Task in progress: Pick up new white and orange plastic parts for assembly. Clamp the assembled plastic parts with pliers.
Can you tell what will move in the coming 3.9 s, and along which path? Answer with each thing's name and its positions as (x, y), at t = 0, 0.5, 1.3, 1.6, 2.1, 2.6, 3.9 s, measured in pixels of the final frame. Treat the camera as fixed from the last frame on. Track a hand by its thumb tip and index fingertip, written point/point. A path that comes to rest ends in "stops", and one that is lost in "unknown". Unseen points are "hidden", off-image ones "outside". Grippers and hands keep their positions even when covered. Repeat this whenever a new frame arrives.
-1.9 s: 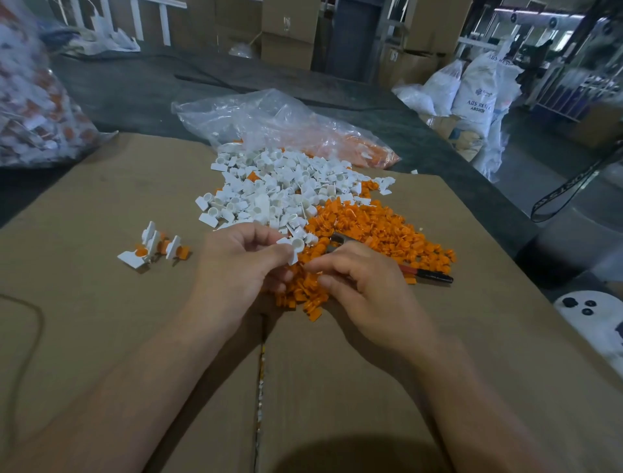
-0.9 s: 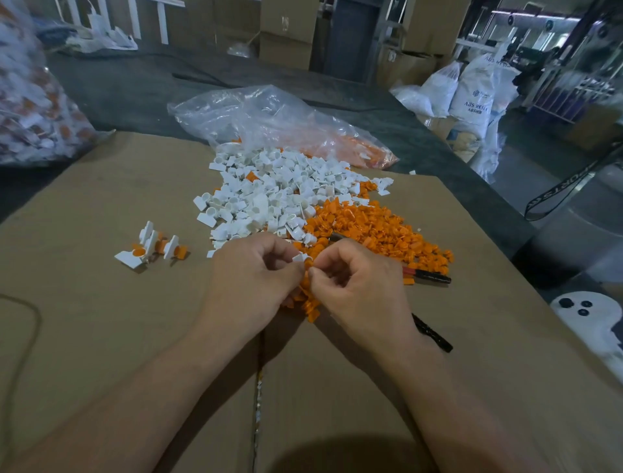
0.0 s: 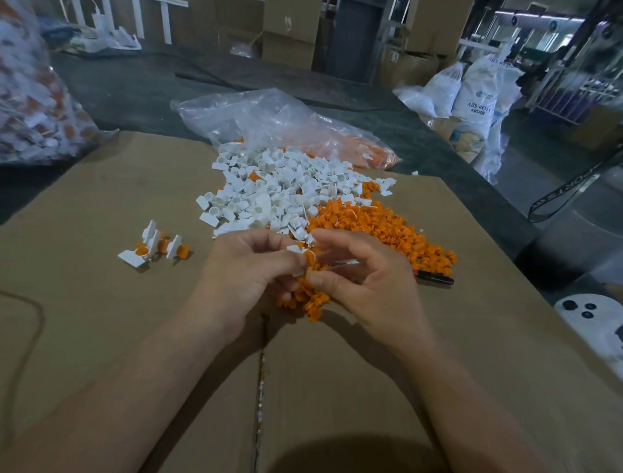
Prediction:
pliers with red and black taped handles: (421, 275) (421, 275) (421, 275) (421, 275) (421, 275) (372, 277) (357, 249)
small white plastic part: (297, 252) (301, 266) (304, 267) (308, 267) (307, 268) (300, 258) (279, 226)
small orange plastic part: (311, 258) (311, 266) (316, 269) (318, 272) (318, 273) (311, 259) (289, 224)
left hand: (306, 266)/(305, 266) (314, 282)/(309, 276) (317, 282)/(314, 276) (319, 277)/(320, 275) (316, 277)/(318, 281) (309, 267)/(304, 264) (289, 229)/(284, 229)
right hand: (305, 273)/(307, 227) (308, 283)/(301, 245) (308, 283)/(304, 255) (318, 265)/(311, 259) (317, 267)/(310, 261) (341, 254)/(343, 248) (359, 268)/(353, 236)

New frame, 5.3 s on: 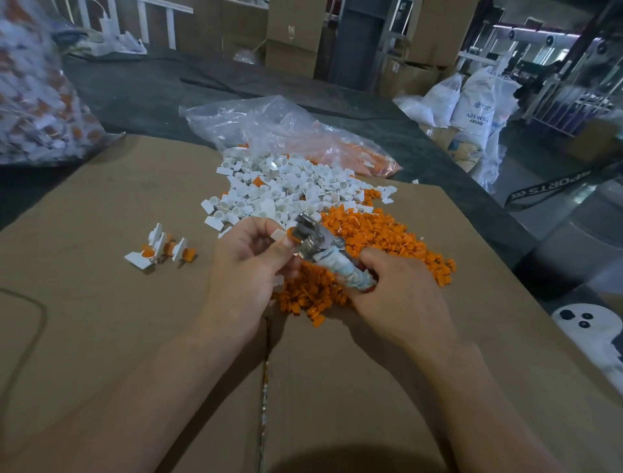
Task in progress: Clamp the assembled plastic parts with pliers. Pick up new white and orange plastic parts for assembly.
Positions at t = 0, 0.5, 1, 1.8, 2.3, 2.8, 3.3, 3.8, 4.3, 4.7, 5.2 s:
pliers with red and black taped handles: (349, 265) (394, 262) (397, 270) (395, 270) (409, 278) stops
small white plastic part: (281, 235) (203, 227) hidden hidden hidden hidden hidden hidden hidden hidden hidden
small orange plastic part: (292, 236) (214, 232) hidden hidden hidden hidden hidden hidden hidden hidden hidden
small white plastic part: hidden hidden hidden (276, 244) (284, 245) (278, 250) (300, 266) (310, 261) stops
small orange plastic part: hidden hidden hidden hidden hidden (321, 260) (305, 265) (317, 261) (315, 268) stops
left hand: (289, 238)/(289, 242) (206, 227)/(218, 227) (279, 253)/(277, 241) (282, 243)/(276, 240) (289, 261)/(283, 237) (280, 244)/(291, 231) (305, 278)/(313, 257) (320, 280)/(324, 251) (312, 267)/(321, 273) (311, 268)/(325, 249) (314, 266)/(322, 255)
right hand: (337, 275)/(365, 287) (365, 276)/(397, 253) (364, 285)/(401, 260) (360, 281)/(391, 247) (298, 277)/(293, 254) (316, 259)/(312, 256) (313, 261)/(301, 248) (322, 257)/(313, 247) (312, 272)/(307, 256) (304, 277)/(312, 257) (308, 276)/(303, 248)

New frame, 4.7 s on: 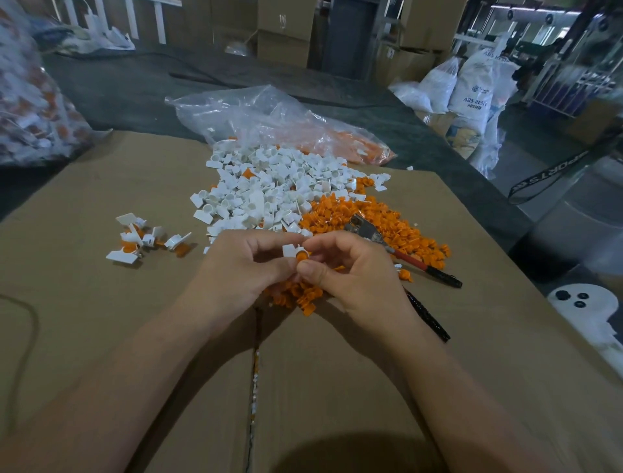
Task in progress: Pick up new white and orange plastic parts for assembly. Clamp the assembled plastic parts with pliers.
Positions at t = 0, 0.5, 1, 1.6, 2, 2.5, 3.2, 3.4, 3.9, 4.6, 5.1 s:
pliers with red and black taped handles: (395, 261) (395, 261) (395, 261) (395, 261) (395, 261) (395, 261) (395, 261) (395, 261) (395, 261) (390, 263) (401, 234)
small white plastic part: (291, 251) (295, 250) (292, 252) (287, 252) (285, 259) (283, 259) (289, 258) (288, 258) (288, 259) (275, 245) (270, 234)
small orange plastic part: (302, 257) (305, 255) (301, 259) (299, 258) (298, 261) (293, 260) (299, 263) (300, 264) (298, 264) (286, 246) (281, 234)
left hand: (299, 257)/(312, 238) (303, 255)/(309, 243) (301, 263)/(299, 257) (299, 270)/(291, 264) (300, 273)/(295, 274) (294, 268)/(290, 266) (302, 271)/(296, 269) (299, 271)/(296, 269) (300, 271)/(293, 267) (285, 253)/(280, 251) (282, 239)/(277, 239)
right hand: (292, 266)/(299, 246) (297, 265)/(292, 237) (293, 269)/(292, 247) (296, 276)/(288, 240) (292, 273)/(285, 240) (290, 278)/(283, 241) (286, 280)/(287, 250) (288, 281)/(290, 247) (291, 279)/(291, 252) (377, 296)/(399, 250) (393, 255)/(398, 226)

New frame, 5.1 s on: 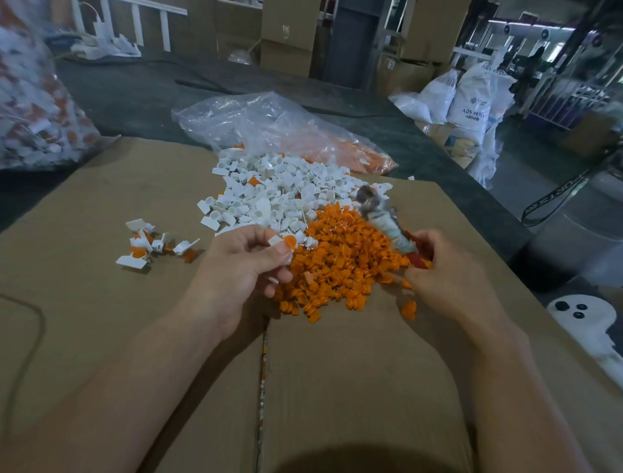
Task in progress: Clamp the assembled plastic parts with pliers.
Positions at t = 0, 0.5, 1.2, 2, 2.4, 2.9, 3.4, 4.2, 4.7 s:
pliers with red and black taped handles: (405, 244) (348, 254) (339, 263) (372, 249) (389, 255) (388, 264) (385, 263) (387, 250) (387, 250)
small white plastic part: (278, 242) (272, 224) (268, 227) (218, 217) hidden hidden hidden hidden hidden
small orange plastic part: (289, 242) (284, 223) (278, 227) (229, 222) hidden hidden hidden hidden hidden
small white plastic part: hidden hidden hidden hidden hidden hidden (249, 232) (277, 236) (303, 259)
left hand: (290, 247)/(285, 247) (284, 225)/(277, 227) (277, 231)/(275, 233) (222, 219)/(226, 209) (184, 240)/(185, 227) (254, 253)/(248, 254) (253, 225)/(258, 224) (284, 246)/(284, 226) (307, 278)/(311, 252)
right hand: (396, 264)/(401, 235) (350, 276)/(342, 236) (342, 283)/(337, 277) (350, 269)/(376, 231) (365, 269)/(395, 237) (356, 278)/(392, 249) (360, 265)/(387, 236) (333, 303)/(348, 304) (332, 259)/(335, 255)

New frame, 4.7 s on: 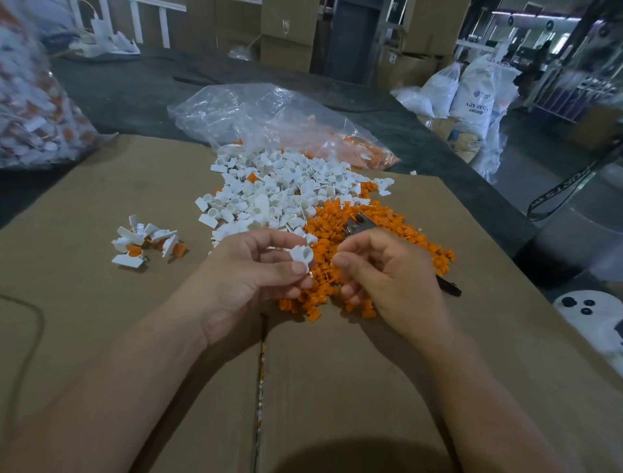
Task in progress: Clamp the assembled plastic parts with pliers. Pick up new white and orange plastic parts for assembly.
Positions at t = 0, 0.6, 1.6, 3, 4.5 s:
small white plastic part: (302, 256) (309, 267) (306, 268) (301, 264) (297, 269)
small orange plastic part: (334, 261) (319, 265) (318, 272) (312, 275) (311, 273)
left hand: (306, 276)/(310, 249) (316, 290)/(319, 267) (311, 288)/(326, 269) (312, 283)/(306, 271) (313, 283)/(310, 279)
right hand: (331, 255)/(335, 251) (313, 268)/(312, 259) (316, 280)/(311, 247) (311, 274)/(303, 250) (306, 278)/(300, 240)

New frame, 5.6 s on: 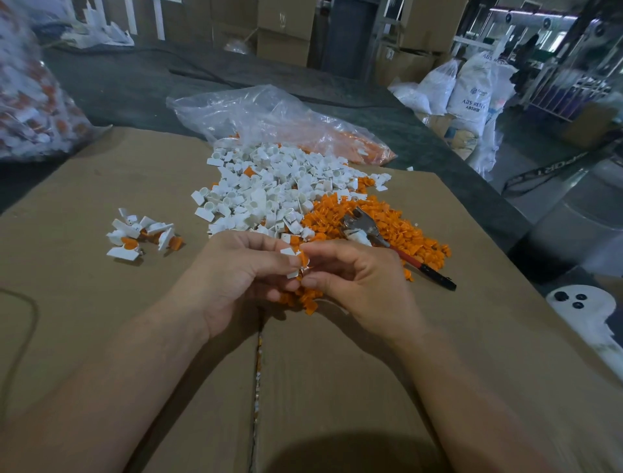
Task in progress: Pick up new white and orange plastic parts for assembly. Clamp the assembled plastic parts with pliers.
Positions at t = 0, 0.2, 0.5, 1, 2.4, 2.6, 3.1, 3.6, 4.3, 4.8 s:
pliers with red and black taped handles: (386, 246) (386, 246) (386, 246) (386, 246) (366, 237) (343, 246) (343, 254) (337, 259) (344, 250) (386, 244)
small white plastic part: (291, 258) (291, 260) (293, 265) (294, 265) (271, 225) (264, 216) (265, 218) (261, 223) (251, 208) (189, 231)
small orange plastic part: (304, 259) (304, 261) (307, 267) (308, 268) (284, 224) (276, 216) (276, 218) (272, 222) (264, 211) hidden
left hand: (304, 271)/(299, 269) (305, 274)/(301, 273) (307, 278)/(303, 277) (308, 278)/(304, 276) (283, 225)/(277, 229) (278, 217)/(270, 221) (281, 219)/(271, 220) (270, 225)/(266, 230) (264, 211)/(248, 199) (185, 231)/(195, 223)
right hand: (303, 276)/(298, 235) (303, 276)/(295, 244) (304, 272)/(297, 237) (304, 272)/(295, 245) (367, 260)/(354, 218) (346, 270)/(336, 225) (349, 279)/(335, 257) (339, 274)/(330, 268) (336, 267)/(332, 247) (362, 261)/(389, 226)

